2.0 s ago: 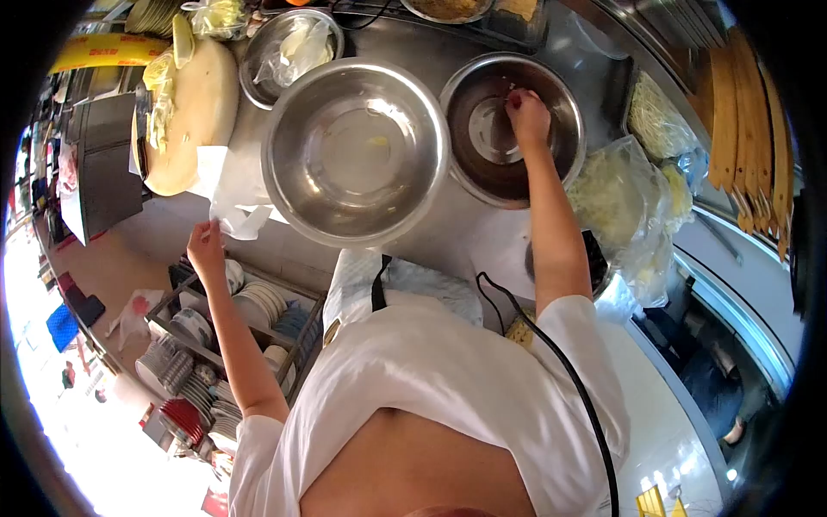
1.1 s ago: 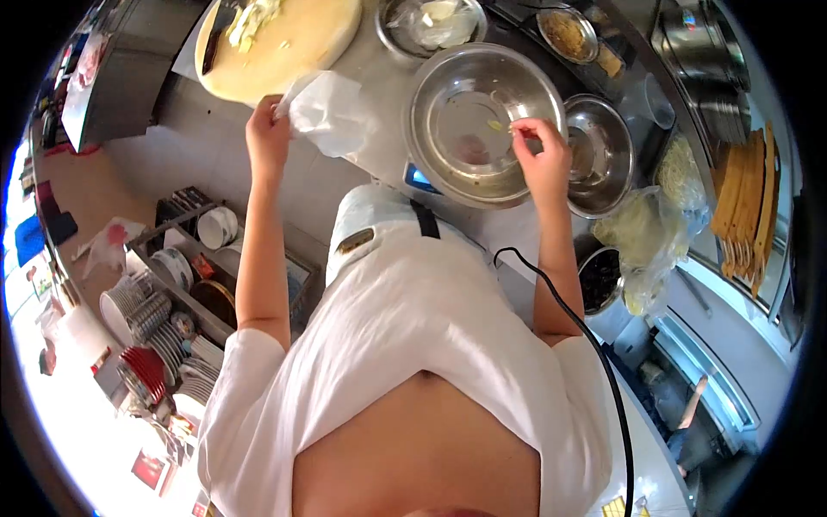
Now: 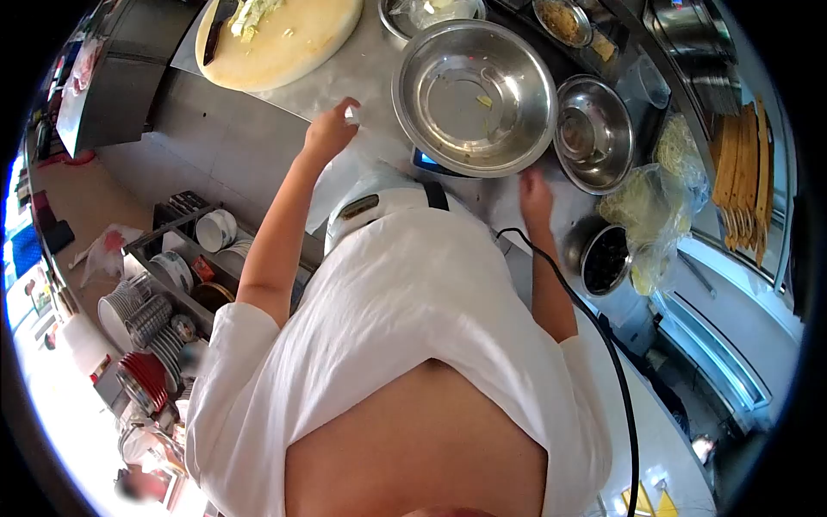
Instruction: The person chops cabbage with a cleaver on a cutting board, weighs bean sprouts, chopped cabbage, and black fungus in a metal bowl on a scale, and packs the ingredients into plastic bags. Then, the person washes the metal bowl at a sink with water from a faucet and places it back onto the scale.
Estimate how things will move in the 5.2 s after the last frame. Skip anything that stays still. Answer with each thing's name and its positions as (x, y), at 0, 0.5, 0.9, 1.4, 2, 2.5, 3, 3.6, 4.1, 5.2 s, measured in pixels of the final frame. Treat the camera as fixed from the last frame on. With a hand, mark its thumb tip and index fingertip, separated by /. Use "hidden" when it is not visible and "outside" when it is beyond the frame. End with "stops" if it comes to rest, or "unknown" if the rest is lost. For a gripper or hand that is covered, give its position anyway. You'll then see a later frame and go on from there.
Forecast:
empty white plastic bag: (333, 178) (344, 181) (352, 200) (368, 201) (360, 177) (537, 281) (607, 257) (650, 240) (623, 228) (616, 236)
left hand: (354, 126)/(355, 112) (371, 146)/(374, 136) (371, 157)/(373, 150) (377, 157)/(379, 153) (354, 118)/(354, 126) (546, 241)/(555, 196) (655, 233)/(639, 215) (677, 214)/(676, 215) (646, 190)/(644, 183) (645, 210)/(643, 181)
right hand: (524, 176)/(524, 171) (494, 203)/(483, 178) (550, 213)/(554, 193) (588, 250)/(605, 248) (615, 255)/(619, 255) (628, 230)/(621, 227) (629, 218)/(629, 216) (629, 223)/(631, 221) (625, 199)/(627, 198) (657, 187)/(652, 186)

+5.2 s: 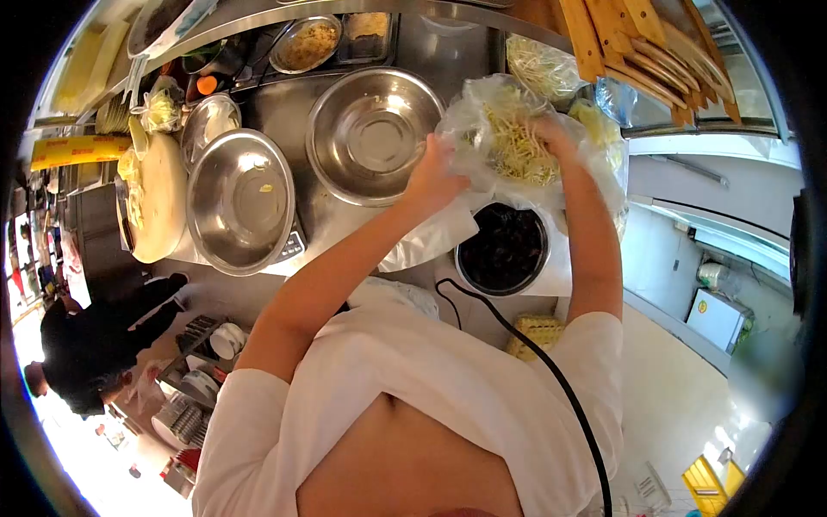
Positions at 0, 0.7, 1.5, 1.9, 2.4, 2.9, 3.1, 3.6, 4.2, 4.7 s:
empty white plastic bag: (433, 239) (410, 228) (388, 215) (431, 236) (470, 220) (487, 237) (488, 232) (489, 216) (476, 233) (344, 335)
clear bag of bean sprouts: (508, 140) (514, 154) (525, 144) (516, 150) (539, 148) (526, 122) (521, 113) (534, 148) (524, 136) (498, 187)
handful of bean sprouts: (519, 149) (526, 172) (570, 162) (592, 170) (593, 123) (215, 166) (239, 201) (247, 204) stops
left hand: (465, 178)/(444, 144) (460, 179)/(437, 142) (445, 195)/(460, 145) (444, 186)/(445, 140) (469, 157)/(460, 119) (481, 187)/(480, 163) (488, 183)/(486, 159) (462, 184)/(460, 162) (481, 202)/(456, 168) (269, 346)/(275, 321)
right hand: (516, 121)/(518, 122) (520, 137)/(520, 140) (592, 137)/(574, 132) (608, 150)/(586, 142) (566, 103)/(555, 79) (165, 185)/(177, 174) (210, 217)/(218, 193) (352, 141)/(360, 133) (520, 175)/(520, 160) (444, 212)/(438, 188)

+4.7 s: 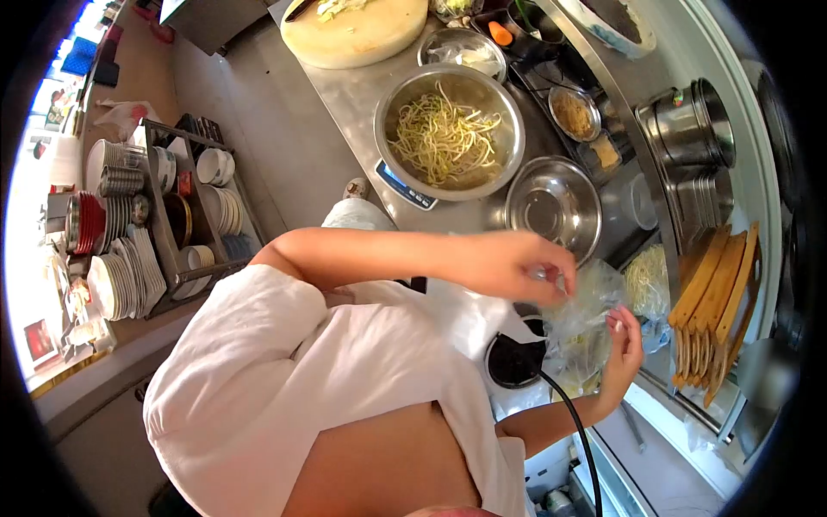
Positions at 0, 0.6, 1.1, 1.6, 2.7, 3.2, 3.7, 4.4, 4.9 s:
empty white plastic bag: (476, 318) (331, 79) (458, 30) stops
clear bag of bean sprouts: (584, 323) (589, 291) stops
cleaver with dark wooden handle: (302, 6) (302, 6) (302, 6) outside (331, 7) (343, 3) outside outside outside
napa cabbage wedge: outside outside outside outside outside outside (338, 6) (329, 1) (335, 8)
chopped cabbage pieces: (341, 6) (341, 6) (341, 6) (341, 6) (341, 6) (368, 4) (392, 19) stops
left hand: (550, 299)/(569, 292) (311, 13)/(321, 5) (278, 6)/(282, 1) (305, 7)/(297, 4) outside outside outside outside outside
right hand: (621, 323)/(621, 308) (296, 67)/(324, 24) (431, 14)/(446, 2) outside/(303, 6) (306, 18)/(304, 31) (320, 14)/(314, 26) outside outside outside

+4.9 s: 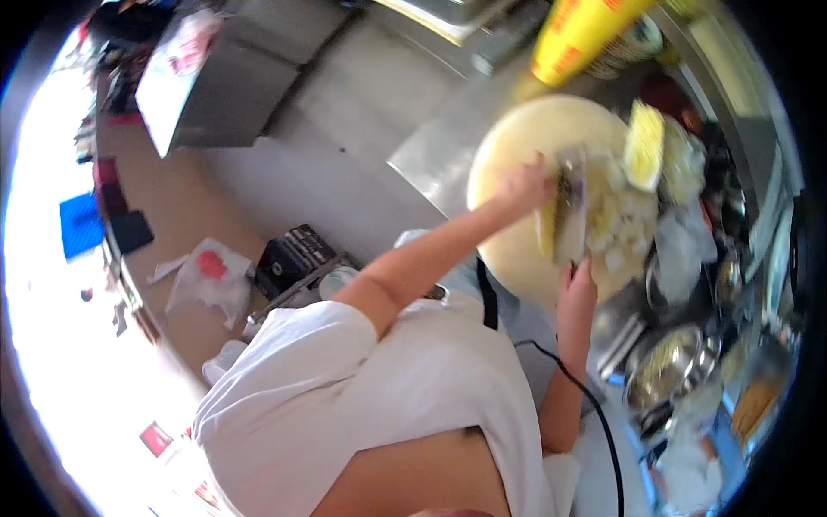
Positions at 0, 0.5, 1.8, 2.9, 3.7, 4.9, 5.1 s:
cleaver with dark wooden handle: (571, 209) (565, 233) (615, 240) (569, 192) (558, 198) (605, 277) (589, 266)
napa cabbage wedge: (553, 213) (545, 204) (568, 198) (559, 197) (557, 196) (576, 206) (585, 198)
chopped cabbage pieces: (620, 226) (620, 226) (620, 226) (620, 226) (620, 226) (620, 226) (615, 189)
left hand: (548, 186)/(532, 156) (529, 190)/(536, 175) (559, 226)/(576, 177) (525, 222)/(542, 196) (524, 208)/(530, 184) (589, 202)/(602, 178) (598, 258)/(625, 227)
right hand: (563, 263)/(573, 255) (554, 285)/(563, 282) (582, 287)/(589, 287) (553, 250)/(561, 247) (536, 258)/(546, 254) (580, 292)/(576, 295) (562, 278)/(560, 274)

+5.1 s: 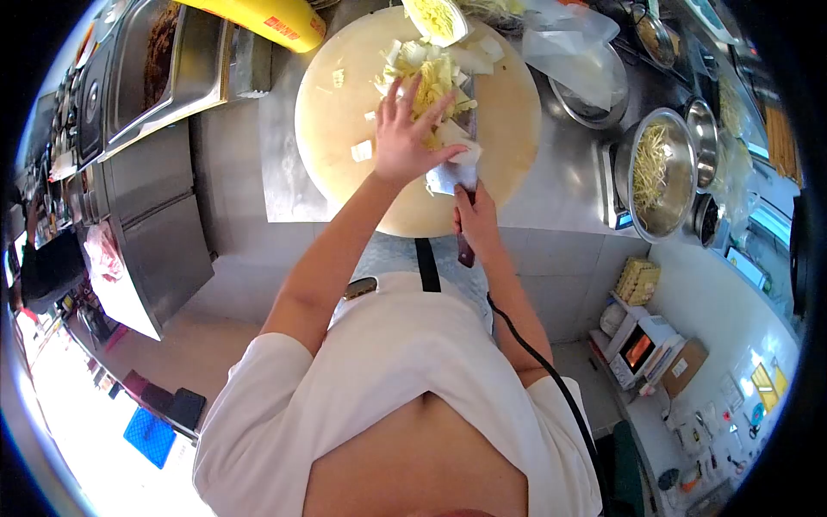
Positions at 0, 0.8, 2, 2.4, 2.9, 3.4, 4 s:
cleaver with dark wooden handle: (457, 162) (463, 180) (711, 251) (717, 266) (717, 273) (679, 226) (508, 83)
napa cabbage wedge: (430, 97) (423, 97) (648, 174) stops
left hand: (463, 145)/(454, 95) (481, 152)/(479, 118) (692, 182)/(702, 178) (675, 176)/(679, 161) (655, 191)/(670, 180) (397, 139)/(376, 124) (391, 62)/(389, 35)
right hand: (457, 189)/(457, 185) (460, 205)/(456, 199) (701, 265)/(697, 263) (708, 278)/(703, 278) (706, 288)/(701, 286) (663, 270)/(666, 252) (544, 141)/(541, 109)

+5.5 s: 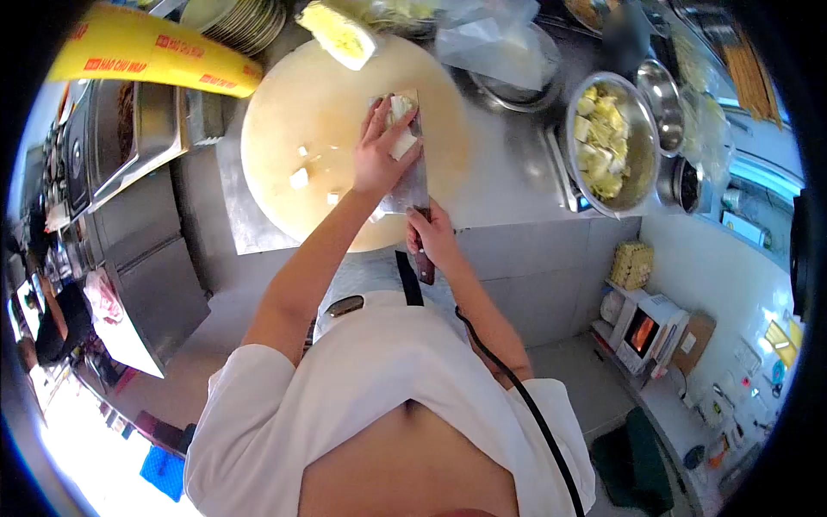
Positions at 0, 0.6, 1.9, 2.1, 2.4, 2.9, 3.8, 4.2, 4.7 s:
cleaver with dark wooden handle: (410, 165) (674, 189) (473, 170) (426, 173) (369, 175) (641, 190) (387, 146) (369, 137) (603, 157)
chopped cabbage pieces: (402, 125) (663, 136) (603, 132) stops
left hand: (419, 144)/(415, 112) (676, 155)/(695, 143) (336, 174)/(291, 156) (324, 156)/(293, 138) (362, 146)/(344, 122) (644, 148)/(658, 124) (350, 234)/(357, 242) (409, 231)/(425, 239) (597, 214)/(599, 210)
right hand: (408, 210)/(409, 213) (653, 209)/(650, 212) (491, 209)/(490, 215) (444, 215)/(446, 223) (375, 219)/(377, 217) (612, 230)/(609, 234) (429, 182)/(406, 154) (399, 185)/(392, 168) (696, 188)/(700, 185)

